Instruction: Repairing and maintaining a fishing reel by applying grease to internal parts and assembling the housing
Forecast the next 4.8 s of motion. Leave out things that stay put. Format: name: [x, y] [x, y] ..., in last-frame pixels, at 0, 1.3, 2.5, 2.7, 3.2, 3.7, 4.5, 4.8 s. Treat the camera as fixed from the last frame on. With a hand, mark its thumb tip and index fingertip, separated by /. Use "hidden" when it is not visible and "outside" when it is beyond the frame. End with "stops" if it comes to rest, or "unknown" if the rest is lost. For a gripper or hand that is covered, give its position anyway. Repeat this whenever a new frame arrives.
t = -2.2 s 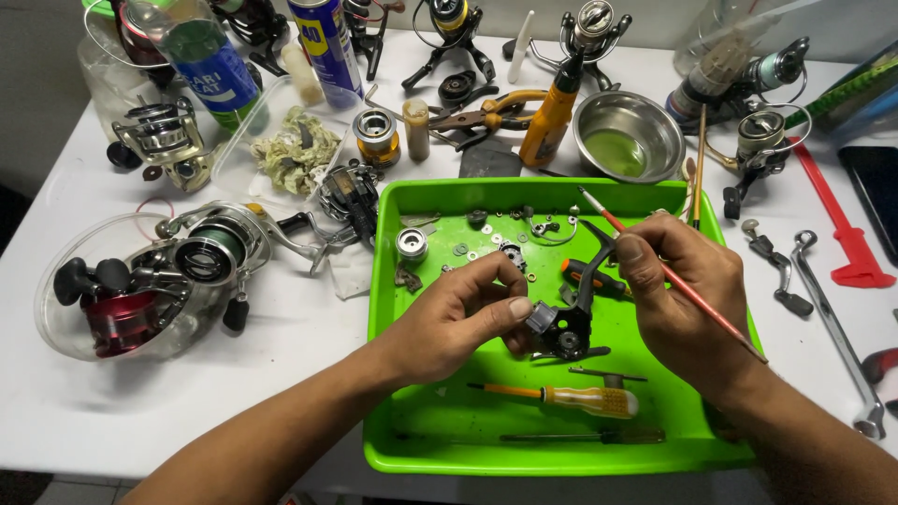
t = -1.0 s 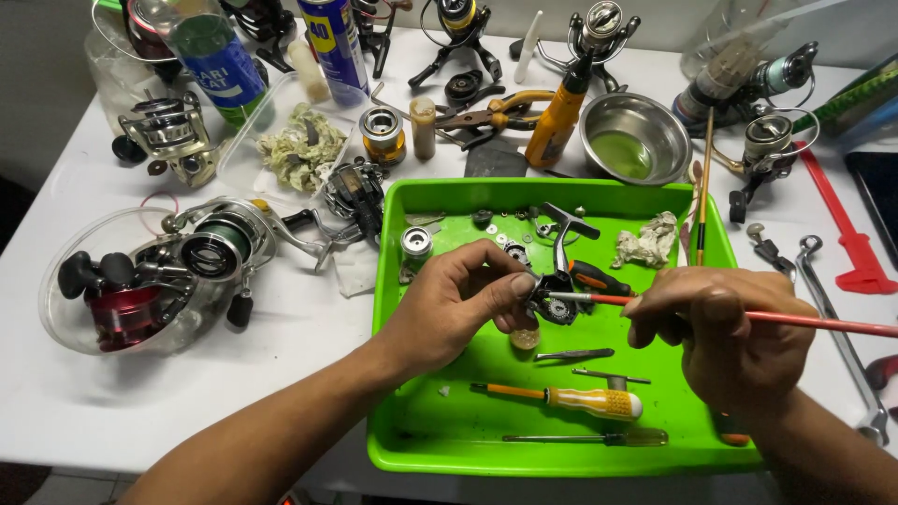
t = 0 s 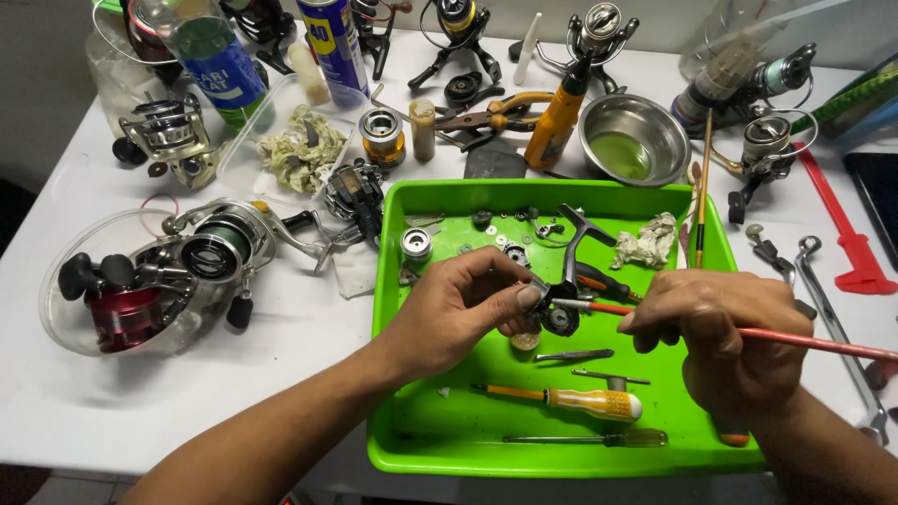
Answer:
dark fishing reel body: [560, 299] [565, 293] [470, 208] [460, 205] [454, 198] [458, 200] [474, 217] [483, 229]
red paintbrush: hidden [717, 277] hidden [640, 242] [610, 323] [599, 350] stops
left hand: [533, 298]/[532, 294] [540, 320]/[538, 264] [444, 222]/[456, 195] [436, 219]/[441, 195] [429, 209]/[437, 181] [433, 207]/[442, 190] [448, 222]/[460, 206] [458, 232]/[468, 215]
right hand: [705, 309]/[629, 328] [647, 241]/[630, 243] [650, 243]/[604, 210] [623, 265]/[608, 247] [602, 328]/[601, 309] [588, 349]/[586, 326] [603, 308]/[587, 284] [604, 311]/[594, 287]

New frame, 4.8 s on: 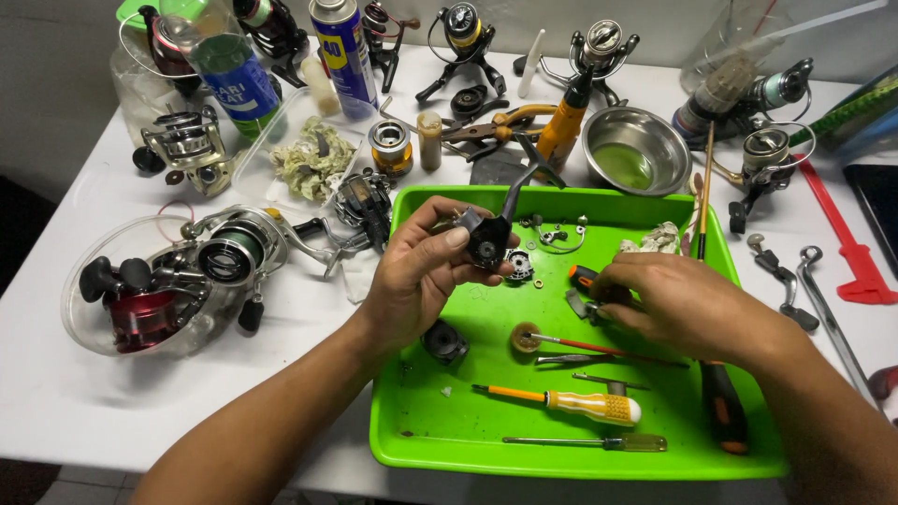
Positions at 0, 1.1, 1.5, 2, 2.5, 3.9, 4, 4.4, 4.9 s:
dark fishing reel body: [488, 236] [547, 301] [548, 302] [549, 304] [548, 300] [538, 301] stops
small gray reel part: [588, 309] [559, 298] [580, 291] [561, 301] [559, 300] hidden hidden hidden hidden
left hand: [464, 238]/[474, 222] [525, 303]/[513, 293] [521, 312]/[522, 290] [523, 314]/[521, 292] [529, 315]/[523, 295] [521, 290]/[522, 288] [518, 292]/[529, 284] [529, 307]/[539, 276] [526, 296]/[542, 279]
right hand: [607, 317]/[597, 294] [563, 318]/[567, 292] [590, 313]/[608, 282] [565, 322]/[571, 298] [559, 318]/[567, 305] [592, 287]/[619, 274] [606, 266]/[632, 249] [597, 260]/[620, 289] [592, 261]/[613, 282]

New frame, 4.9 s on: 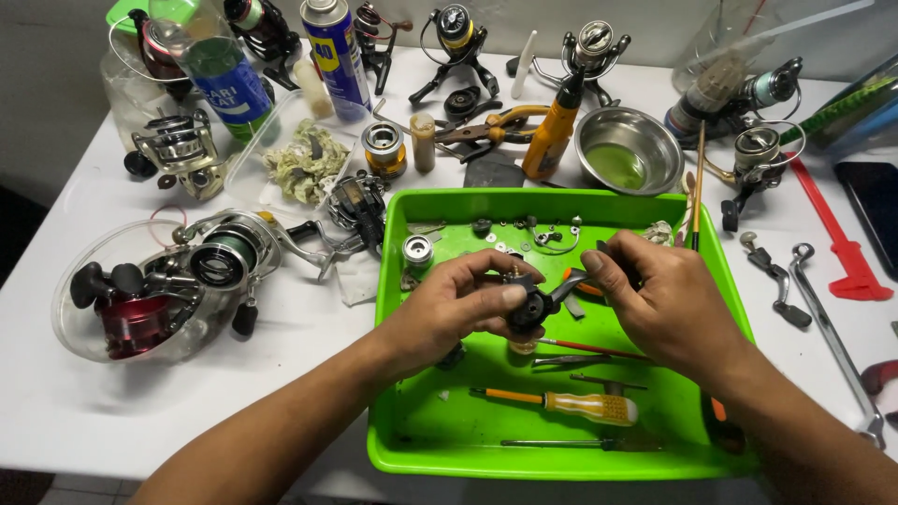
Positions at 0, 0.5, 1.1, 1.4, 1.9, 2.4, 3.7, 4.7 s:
dark fishing reel body: [530, 302] [537, 311] [531, 337] [518, 338] [527, 312] [534, 316] [494, 272] [433, 216]
left hand: [520, 297]/[536, 279] [527, 307]/[543, 289] [532, 312]/[553, 293] [531, 306]/[525, 299] [539, 332]/[533, 294] [547, 353]/[536, 296] [512, 296]/[518, 240] [410, 211]/[424, 174]
right hand: [586, 262]/[608, 282] [551, 322]/[559, 304] [576, 307]/[576, 282] [556, 333]/[559, 318] [572, 319]/[568, 305] [578, 310]/[574, 312] [606, 264]/[610, 282] [638, 262]/[647, 214]

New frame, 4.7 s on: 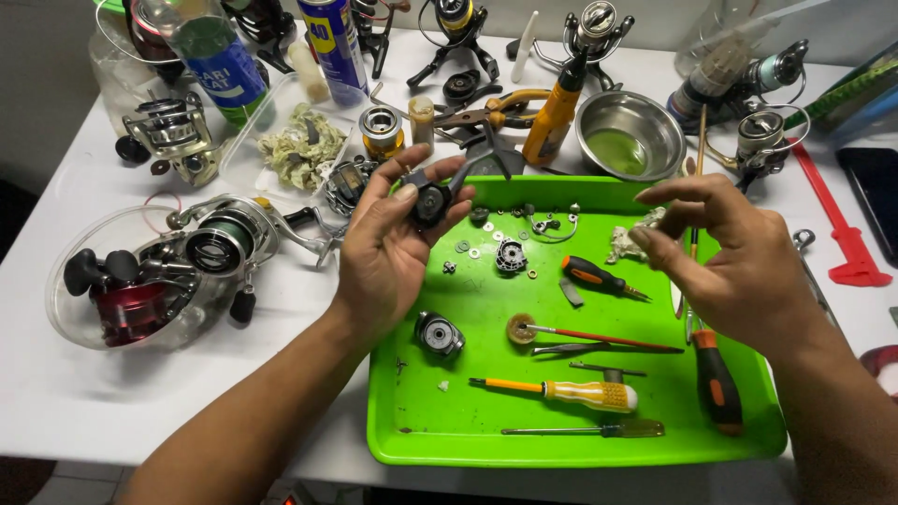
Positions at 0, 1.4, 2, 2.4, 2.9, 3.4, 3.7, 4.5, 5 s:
dark fishing reel body: [432, 199] [376, 186] [362, 174] [359, 166] [361, 161] [368, 166] [365, 166] [361, 165] [380, 172]
metal tweezers: [571, 348] [571, 348] [571, 348] [571, 348] [515, 353] [478, 238] [452, 253] [435, 256] [454, 240]
left hand: [409, 194]/[423, 157] [345, 195]/[358, 132] [328, 174]/[346, 117] [322, 164]/[339, 106] [323, 159]/[343, 101] [334, 159]/[352, 108] [332, 158]/[352, 108] [324, 157]/[345, 103] [344, 167]/[374, 114]
right hand: [639, 247]/[649, 198] [671, 212]/[677, 189] [578, 288]/[595, 270] [564, 356]/[550, 334] [528, 369]/[540, 351] [484, 250]/[496, 237] [460, 269]/[484, 251] [450, 266]/[472, 251] [462, 252]/[477, 247]

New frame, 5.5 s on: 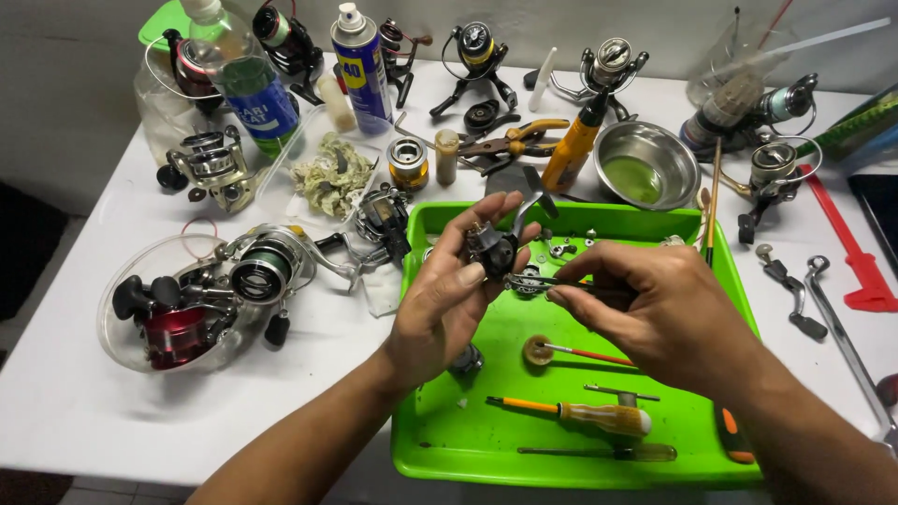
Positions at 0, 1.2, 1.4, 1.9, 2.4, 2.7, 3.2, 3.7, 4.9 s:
dark fishing reel body: [495, 250] [512, 261] [509, 262] [497, 252] [492, 249] [493, 249] [497, 255] stops
metal tweezers: [554, 282] [575, 273] [574, 264] [559, 265] [559, 274] [560, 279] [559, 285] [552, 288] [553, 292]
left hand: [478, 273]/[502, 202] [506, 320]/[530, 233] [521, 303]/[527, 233] [495, 303]/[507, 225] [502, 284]/[492, 229] [505, 283]/[494, 231] [508, 285]/[500, 236] [504, 292]/[497, 235] [499, 302]/[499, 242]
right hand: [552, 302]/[559, 292] [548, 285]/[554, 284] [544, 279]/[542, 279] [532, 276]/[527, 255] [530, 283]/[533, 280] [540, 290]/[548, 289] [543, 298]/[550, 296] [534, 298]/[541, 285] [536, 304]/[549, 290]

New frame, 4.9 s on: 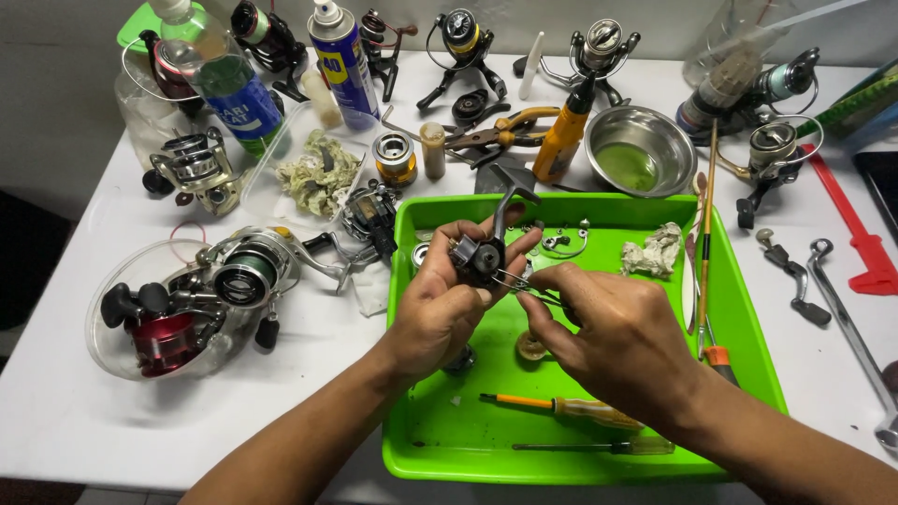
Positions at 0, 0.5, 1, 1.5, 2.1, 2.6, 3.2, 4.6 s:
dark fishing reel body: [481, 255] [482, 257] [485, 259] [486, 258] [486, 260] [485, 259] [488, 263] [495, 268]
right hand: [523, 303]/[535, 289] [518, 305]/[533, 298] [525, 309]/[539, 295] [532, 306]/[541, 298] [522, 313]/[539, 304] [529, 317]/[543, 297] [524, 316]/[540, 312] [535, 308]/[545, 300]

